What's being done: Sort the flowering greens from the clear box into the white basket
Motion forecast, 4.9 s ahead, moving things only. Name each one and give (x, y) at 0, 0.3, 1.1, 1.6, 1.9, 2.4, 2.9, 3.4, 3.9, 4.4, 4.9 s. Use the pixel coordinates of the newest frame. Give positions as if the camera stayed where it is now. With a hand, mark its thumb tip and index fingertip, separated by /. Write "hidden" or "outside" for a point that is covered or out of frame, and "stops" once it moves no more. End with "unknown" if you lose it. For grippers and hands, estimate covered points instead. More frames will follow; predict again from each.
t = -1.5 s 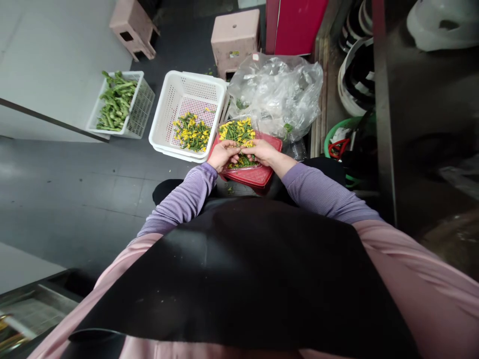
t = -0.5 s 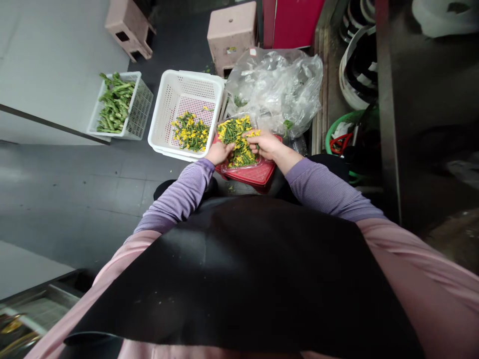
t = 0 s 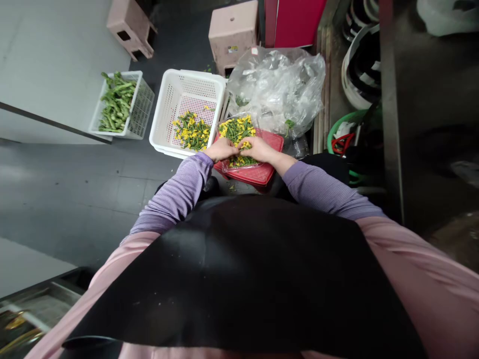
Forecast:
bunch of yellow-flowered greens: (245, 147) (251, 145) (255, 143) (252, 146) (252, 146) (256, 144) (250, 147) (252, 148) (250, 148) (256, 141) (258, 141)
left hand: (240, 152)/(235, 152) (245, 144)/(241, 151) (236, 155)/(238, 156) (245, 149)/(243, 149) (245, 148)/(243, 149) (237, 159)/(239, 158) (245, 143)/(237, 145) (241, 148)/(239, 149) (241, 141)/(237, 143) (234, 151)/(232, 155) (233, 158)/(234, 161)
right hand: (241, 152)/(241, 148) (241, 142)/(246, 143) (246, 138)/(249, 138) (242, 141)/(248, 140) (244, 139)/(248, 140) (248, 136)/(252, 137) (240, 149)/(244, 146) (243, 143)/(244, 142) (237, 150)/(242, 147) (245, 136)/(248, 136) (247, 133)/(253, 134)

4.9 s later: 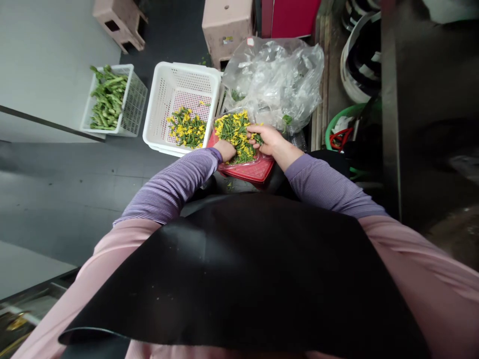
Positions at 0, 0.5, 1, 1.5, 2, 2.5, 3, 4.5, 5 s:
bunch of yellow-flowered greens: (255, 138) (250, 143) (249, 145) (248, 146) (247, 146) (253, 140) (246, 153) (253, 132) (260, 145)
left hand: (230, 155)/(232, 158) (235, 142)/(233, 139) (238, 140)/(234, 137) (236, 137)/(233, 138) (232, 141)/(231, 147) (229, 147)/(228, 150) (233, 148)/(234, 151) (228, 144)/(231, 149) (230, 146)/(231, 149)
right hand: (244, 129)/(250, 130) (240, 141)/(244, 140) (241, 140)/(242, 139) (233, 148)/(239, 145) (234, 147)/(242, 142) (238, 130)/(247, 133) (235, 144)/(239, 144) (242, 125)/(244, 125) (250, 138)/(253, 136)

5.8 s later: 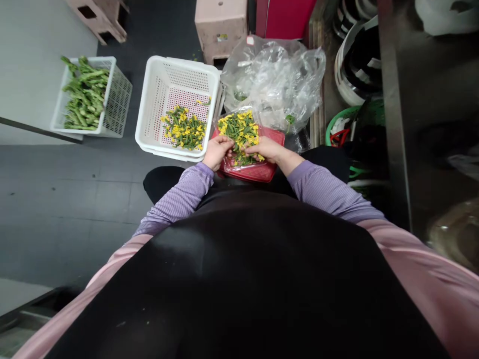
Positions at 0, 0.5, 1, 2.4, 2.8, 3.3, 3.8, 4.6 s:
bunch of yellow-flowered greens: (254, 154) (256, 150) (253, 154) (257, 153) (259, 143) (263, 138) (257, 148) (257, 150)
left hand: (237, 143)/(232, 145) (237, 144)/(233, 145) (238, 153)/(239, 153) (243, 147)/(241, 150) (235, 145)/(233, 149) (237, 150)/(238, 152) (248, 144)/(244, 147) (248, 138)/(247, 141)
right hand: (243, 153)/(243, 149) (242, 145)/(243, 144) (240, 156)/(244, 151) (241, 150)/(247, 147) (244, 144)/(248, 140) (249, 134)/(254, 132) (240, 143)/(248, 139) (243, 147)/(245, 144)

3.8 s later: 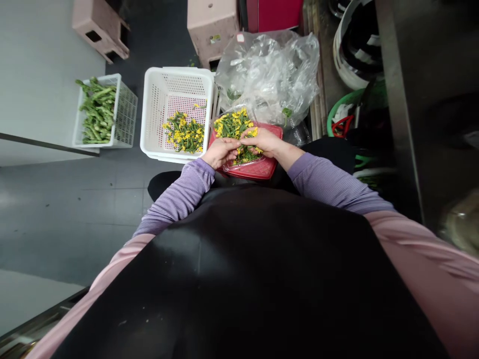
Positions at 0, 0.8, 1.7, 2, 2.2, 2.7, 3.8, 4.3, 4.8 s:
bunch of yellow-flowered greens: (253, 146) (253, 147) (254, 144) (257, 137) (257, 138) (254, 146) (257, 140) (251, 150) (253, 149)
left hand: (244, 142)/(241, 146) (243, 137)/(242, 140) (238, 139)/(237, 142) (228, 151)/(231, 154) (234, 152)/(237, 153) (234, 143)/(231, 142) (241, 157)/(241, 156) (243, 147)/(241, 148) (245, 150)/(243, 154)
right hand: (236, 142)/(243, 138) (239, 146)/(240, 143) (238, 138)/(244, 137) (244, 127)/(247, 128) (244, 130)/(246, 129) (239, 144)/(245, 138) (245, 133)/(249, 131) (238, 147)/(241, 141) (240, 144)/(243, 141)

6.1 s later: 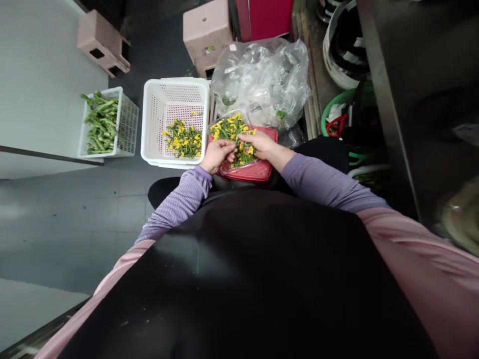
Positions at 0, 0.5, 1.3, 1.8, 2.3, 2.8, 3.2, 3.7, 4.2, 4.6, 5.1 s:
bunch of yellow-flowered greens: (248, 146) (248, 148) (247, 148) (246, 152) (252, 141) (253, 140) (248, 151) (240, 155) (241, 156) (246, 144) (246, 147)
left hand: (239, 145)/(236, 147) (237, 144)/(233, 149) (239, 146)/(236, 150) (237, 146)/(233, 151) (234, 159)/(232, 164) (229, 149)/(231, 148) (234, 143)/(232, 146) (237, 161)/(231, 163) (237, 165)/(232, 165) (224, 150)/(226, 149) (233, 146)/(231, 149)
right hand: (234, 136)/(240, 137) (231, 139)/(238, 137) (231, 139)/(239, 139) (229, 141)/(235, 142) (240, 129)/(246, 131) (241, 128)/(246, 130) (235, 148)/(238, 142) (237, 163)/(234, 162) (240, 161)/(236, 161) (243, 150)/(239, 144) (238, 150)/(237, 145)

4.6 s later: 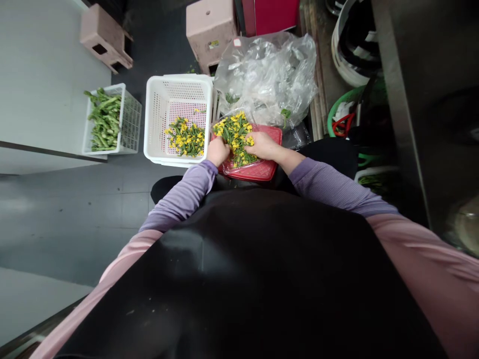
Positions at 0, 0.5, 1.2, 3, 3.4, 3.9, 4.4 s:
bunch of yellow-flowered greens: (249, 143) (249, 146) (252, 152) (258, 139) (253, 149) (253, 151) (258, 137)
left hand: (227, 149)/(228, 148) (236, 144)/(234, 148) (243, 149)/(239, 154) (249, 148)/(246, 150) (246, 141)/(240, 146) (248, 155)/(245, 161) (238, 147)/(236, 146)
right hand: (246, 150)/(242, 143) (241, 149)/(240, 144) (240, 144)/(242, 143) (244, 139)/(247, 132) (238, 149)/(240, 142) (241, 147)/(242, 144) (247, 134)/(249, 131)

